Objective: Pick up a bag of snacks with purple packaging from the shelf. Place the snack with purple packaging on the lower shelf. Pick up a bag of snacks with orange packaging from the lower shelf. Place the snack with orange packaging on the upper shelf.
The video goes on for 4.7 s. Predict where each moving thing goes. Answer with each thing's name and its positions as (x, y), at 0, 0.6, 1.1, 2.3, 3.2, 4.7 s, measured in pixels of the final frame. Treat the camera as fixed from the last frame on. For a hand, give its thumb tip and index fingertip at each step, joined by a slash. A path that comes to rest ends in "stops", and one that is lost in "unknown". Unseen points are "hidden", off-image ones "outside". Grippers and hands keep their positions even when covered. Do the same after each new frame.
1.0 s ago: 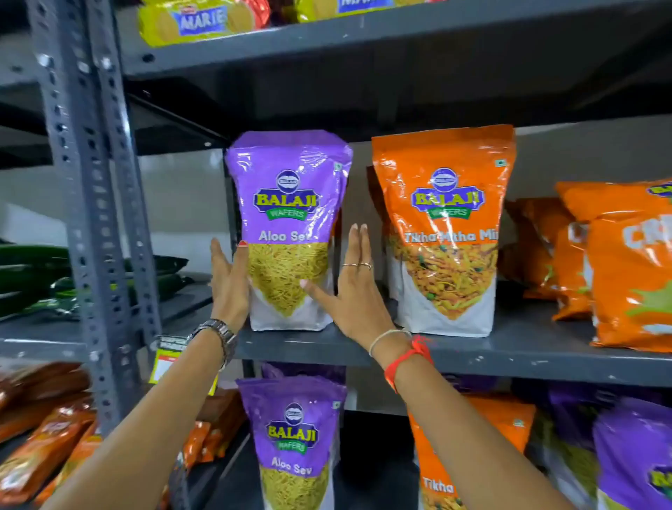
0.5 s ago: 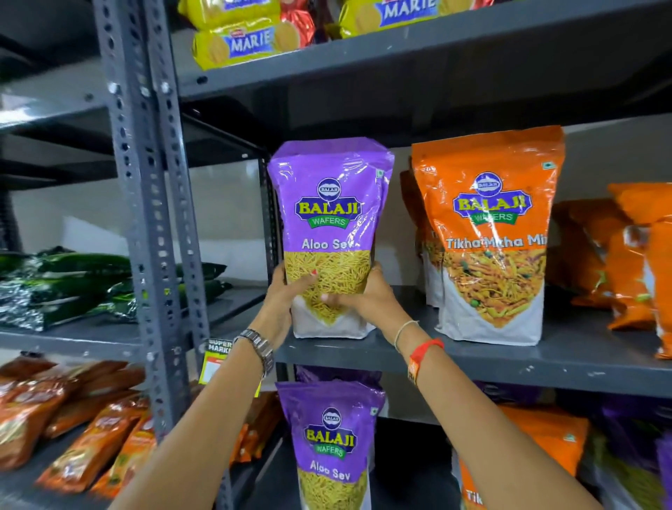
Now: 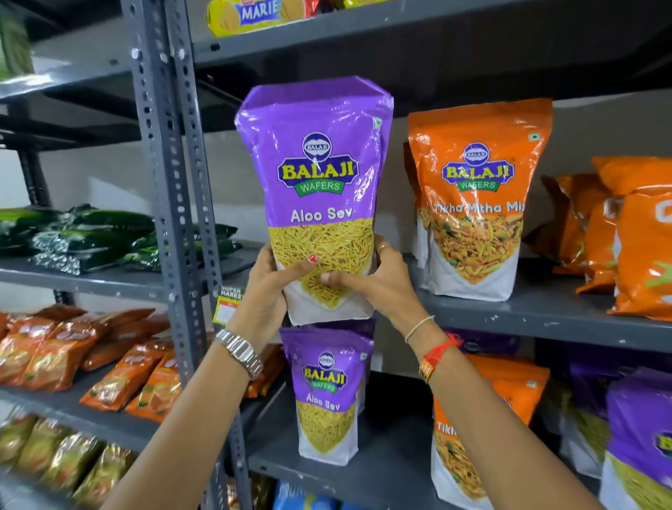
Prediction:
purple Balaji Aloo Sev bag: (318, 205) (333, 366) (367, 408) (390, 401) stops
orange Balaji Tikha Mitha Mix bag: (481, 423) (481, 423) (481, 423) (477, 415) (448, 355) (322, 202)
left hand: (318, 269)/(300, 244) (346, 461)/(313, 408) (387, 490)/(357, 459) (473, 453)/(440, 421) (436, 411)/(412, 380) (304, 231)/(279, 221)
right hand: (320, 279)/(347, 243) (353, 455)/(364, 396) (390, 487)/(410, 426) (479, 476)/(503, 453) (469, 432)/(481, 410) (334, 247)/(357, 230)

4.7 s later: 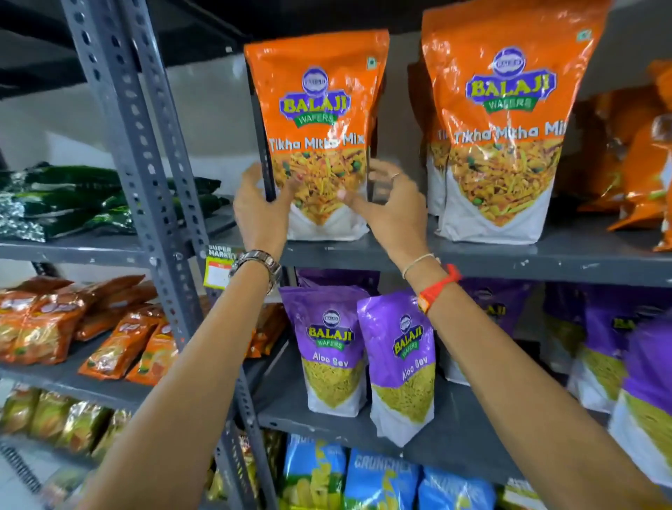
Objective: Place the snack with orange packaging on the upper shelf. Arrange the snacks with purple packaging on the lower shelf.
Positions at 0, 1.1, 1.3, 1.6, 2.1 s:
purple Balaji Aloo Sev bag: (400, 363) (419, 354) (452, 348) (487, 354) (494, 358)
orange Balaji Tikha Mitha Mix bag: (318, 137) (331, 193) stops
left hand: (298, 173)/(267, 164) (393, 372)/(390, 360) (420, 359)/(422, 355) (453, 363)/(456, 362) (458, 368)/(459, 367)
right hand: (337, 191)/(362, 169) (428, 384)/(438, 370) (459, 375)/(468, 369) (489, 382)/(506, 380) (493, 386)/(512, 383)

